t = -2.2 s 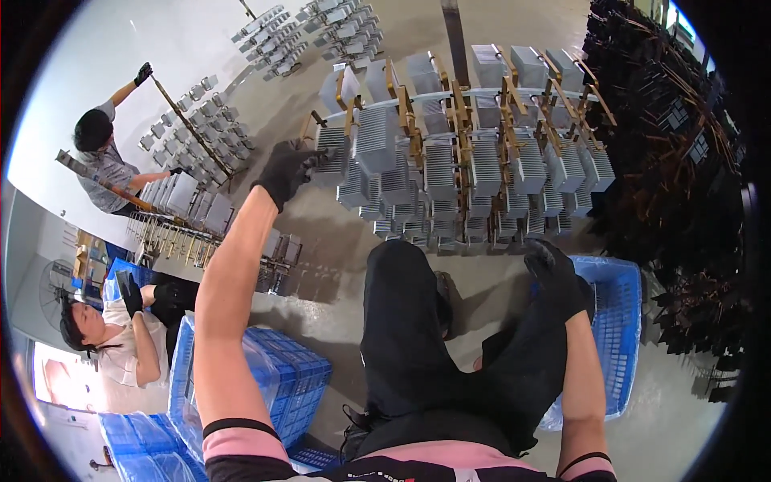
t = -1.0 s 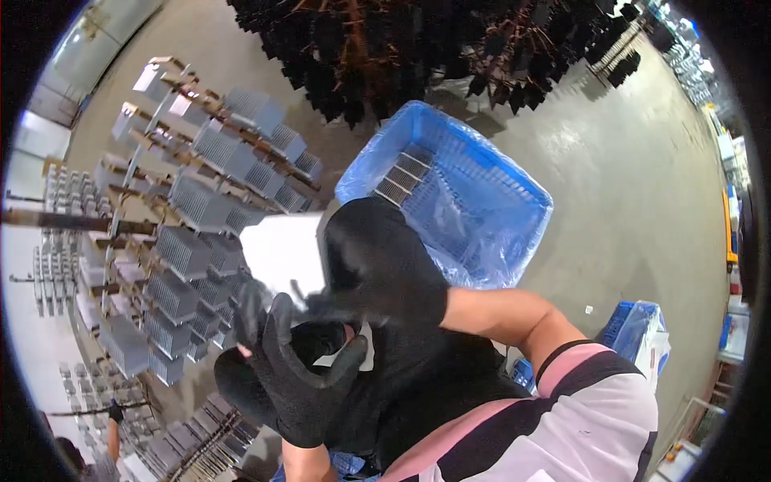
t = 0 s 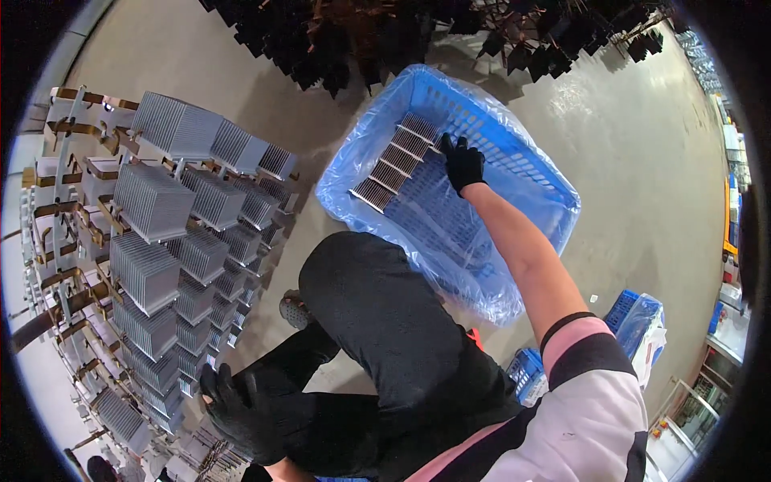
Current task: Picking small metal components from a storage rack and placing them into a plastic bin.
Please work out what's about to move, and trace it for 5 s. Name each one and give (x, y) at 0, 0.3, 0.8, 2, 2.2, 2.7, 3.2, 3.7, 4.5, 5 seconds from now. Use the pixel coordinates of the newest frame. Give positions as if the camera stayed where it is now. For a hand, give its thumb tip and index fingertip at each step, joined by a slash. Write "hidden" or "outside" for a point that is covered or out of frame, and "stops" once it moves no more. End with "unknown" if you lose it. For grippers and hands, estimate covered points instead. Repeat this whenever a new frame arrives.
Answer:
finned aluminum heat sink: (120, 418) (120, 418) (120, 418) (125, 400) (130, 380) (217, 437) (436, 144) (432, 159) hidden hidden
left hand: (247, 379)/(222, 370) (246, 384)/(226, 376) (198, 421)/(195, 427) (130, 402)/(125, 407) (141, 395)/(123, 392) (223, 442)/(208, 433) (261, 386)/(212, 389) (260, 367)/(233, 363) (262, 382)/(231, 377) (212, 440)/(204, 440)
right hand: (455, 155)/(446, 136) (456, 157)/(442, 138) (448, 157)/(438, 136) (273, 312)/(255, 287) (284, 341)/(260, 308) (301, 449)/(265, 395) (444, 178)/(459, 135) (435, 167)/(431, 152) (406, 282)/(376, 251) (377, 262)/(354, 234)

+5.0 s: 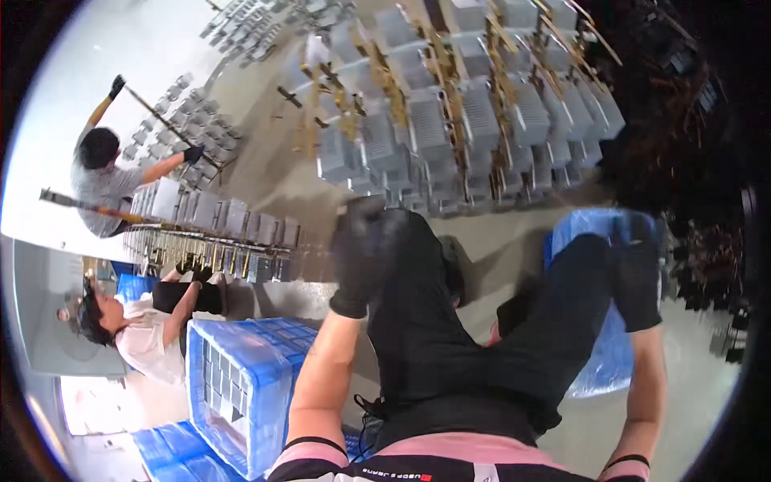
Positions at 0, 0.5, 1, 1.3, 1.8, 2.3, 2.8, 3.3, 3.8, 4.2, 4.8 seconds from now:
finned aluminum heat sink: (335, 154) (353, 144) (357, 147) (348, 168) (489, 216) (665, 256) (603, 293) (591, 274) hidden hidden hidden
left hand: (402, 212)/(384, 205) (352, 147)/(339, 157) (357, 146)/(326, 148) (343, 163)/(327, 175) (490, 254)/(446, 213) (437, 229)/(436, 206) (411, 221)/(409, 207) (398, 218)/(397, 203) (412, 226)/(412, 209) (367, 194)/(353, 190) (379, 137)/(363, 147)
right hand: (609, 259)/(613, 238) (520, 258)/(511, 246) (522, 254)/(515, 243) (525, 252)/(519, 238) (513, 255)/(517, 218) (653, 288)/(665, 274) (592, 304)/(603, 295) (584, 285)/(593, 273) (587, 282)/(589, 265) (584, 286)/(592, 268) (612, 258)/(603, 252)

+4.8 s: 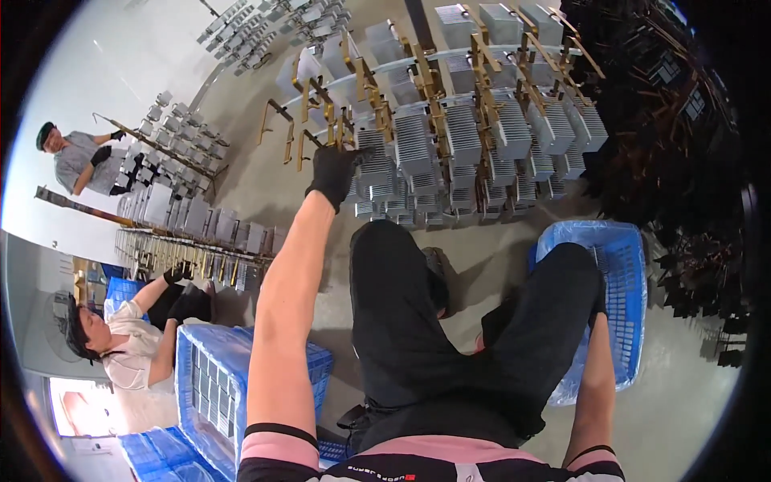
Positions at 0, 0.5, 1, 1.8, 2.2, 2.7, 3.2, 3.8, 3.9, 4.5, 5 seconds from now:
finned aluminum heat sink: (372, 154) (364, 166) (523, 243) (565, 287) (566, 285) hidden hidden hidden hidden (569, 293) (569, 293)
finned aluminum heat sink: (413, 145) (413, 145) (413, 145) (413, 145) (413, 145) (413, 145) (413, 145) (427, 143) (429, 144) (447, 220) (614, 253)
left hand: (368, 152)/(352, 161) (353, 150)/(348, 170) (487, 273)/(473, 231) (409, 221)/(404, 198) (416, 221)/(409, 194) (419, 227)/(408, 204) (351, 175)/(346, 183) (425, 146)/(402, 154) (429, 152)/(404, 155) (428, 249)/(421, 213) (493, 236)/(494, 204)
right hand: (596, 270)/(587, 264) (596, 271)/(592, 262) (529, 306)/(540, 268) (554, 297)/(566, 283) (557, 290)/(564, 279) (554, 284)/(556, 276) (593, 233)/(596, 219) (514, 245)/(515, 224) (515, 247)/(517, 225) (496, 280)/(521, 218) (590, 266)/(613, 255)

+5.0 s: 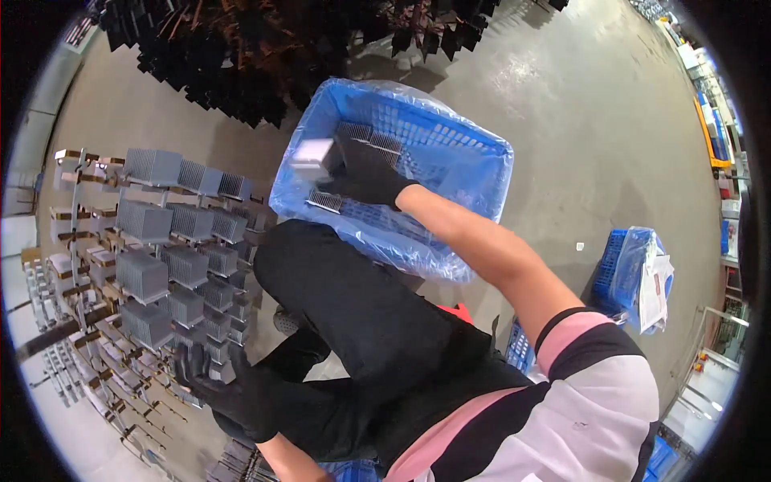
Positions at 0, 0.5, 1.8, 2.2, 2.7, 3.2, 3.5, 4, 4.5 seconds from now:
finned aluminum heat sink: (313, 157) (353, 205) hidden hidden hidden hidden (357, 210) stops
finned aluminum heat sink: (146, 323) (146, 323) (146, 323) (143, 319) (147, 305) (148, 315) (197, 338) (368, 137) (439, 177)
left hand: (226, 348)/(194, 346) (227, 364)/(207, 361) (186, 403)/(184, 397) (152, 322)/(144, 318) (166, 308)/(167, 315) (167, 329)/(150, 315) (216, 362)/(192, 358) (251, 323)/(197, 317) (242, 351)/(213, 344)
right hand: (320, 193)/(325, 147) (351, 216)/(346, 200) (271, 232)/(255, 216) (260, 331)/(242, 318) (259, 325)/(239, 309) (260, 339)/(237, 306) (258, 356)/(240, 301) (374, 165)/(386, 128) (443, 186)/(442, 164)

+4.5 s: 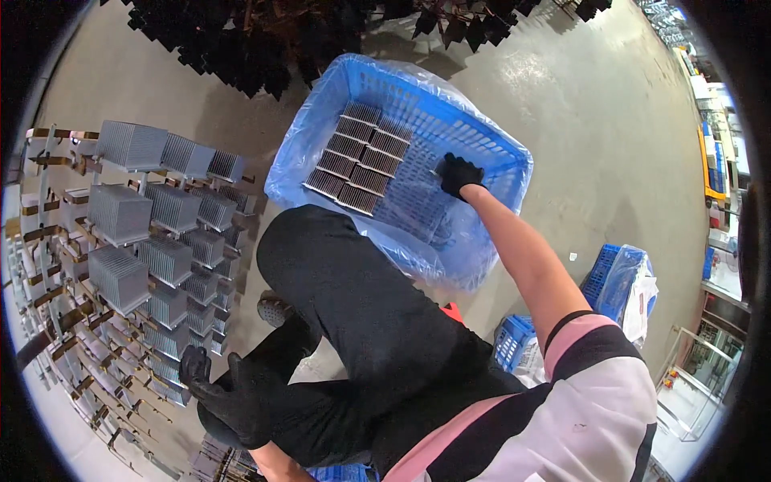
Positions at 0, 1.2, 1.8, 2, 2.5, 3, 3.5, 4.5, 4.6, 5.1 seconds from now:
finned aluminum heat sink: (443, 169) (424, 140) hidden hidden hidden (425, 147) stops
finned aluminum heat sink: (118, 277) (118, 277) (111, 275) (109, 274) (104, 273) (110, 265) (104, 267) (398, 118) (403, 150) (412, 158)
left hand: (230, 360)/(198, 353) (251, 352)/(229, 347) (204, 367)/(195, 367) (166, 370)/(162, 369) (123, 275)/(131, 280) (134, 288)/(123, 273) (177, 338)/(178, 328) (213, 352)/(212, 349) (214, 353)/(213, 351) (227, 348)/(221, 346)
right hand: (447, 179)/(448, 156) (432, 147)/(430, 134) (398, 132)/(401, 121) (283, 156)/(271, 121) (135, 309)/(108, 284) (136, 281)/(107, 249) (133, 284)/(107, 258) (404, 146)/(409, 110) (415, 167)/(416, 136) (425, 165)/(417, 150)

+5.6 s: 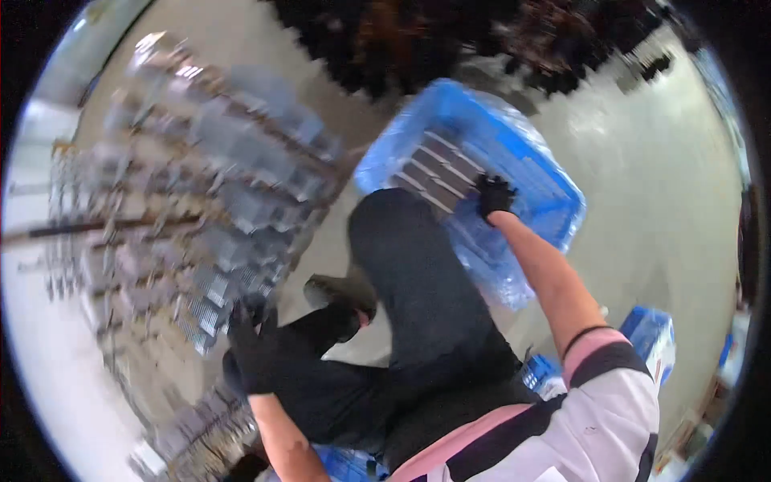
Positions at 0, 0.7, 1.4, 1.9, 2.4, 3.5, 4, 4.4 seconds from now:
finned aluminum heat sink: hidden (202, 319) (216, 323) (206, 382) (335, 209) (475, 198) hidden hidden
left hand: (267, 313)/(263, 301) (204, 334)/(208, 344) (223, 328)/(205, 320) (226, 396)/(216, 395) (312, 344)/(273, 338) (217, 351)/(206, 341) (217, 323)/(216, 330) (222, 298)/(219, 311)
right hand: (480, 187)/(481, 173) (322, 284)/(306, 265) (318, 276)/(299, 253) (320, 315)/(291, 288) (367, 252)/(378, 169) (479, 203)/(476, 191) (350, 220)/(336, 201) (322, 268)/(306, 246)

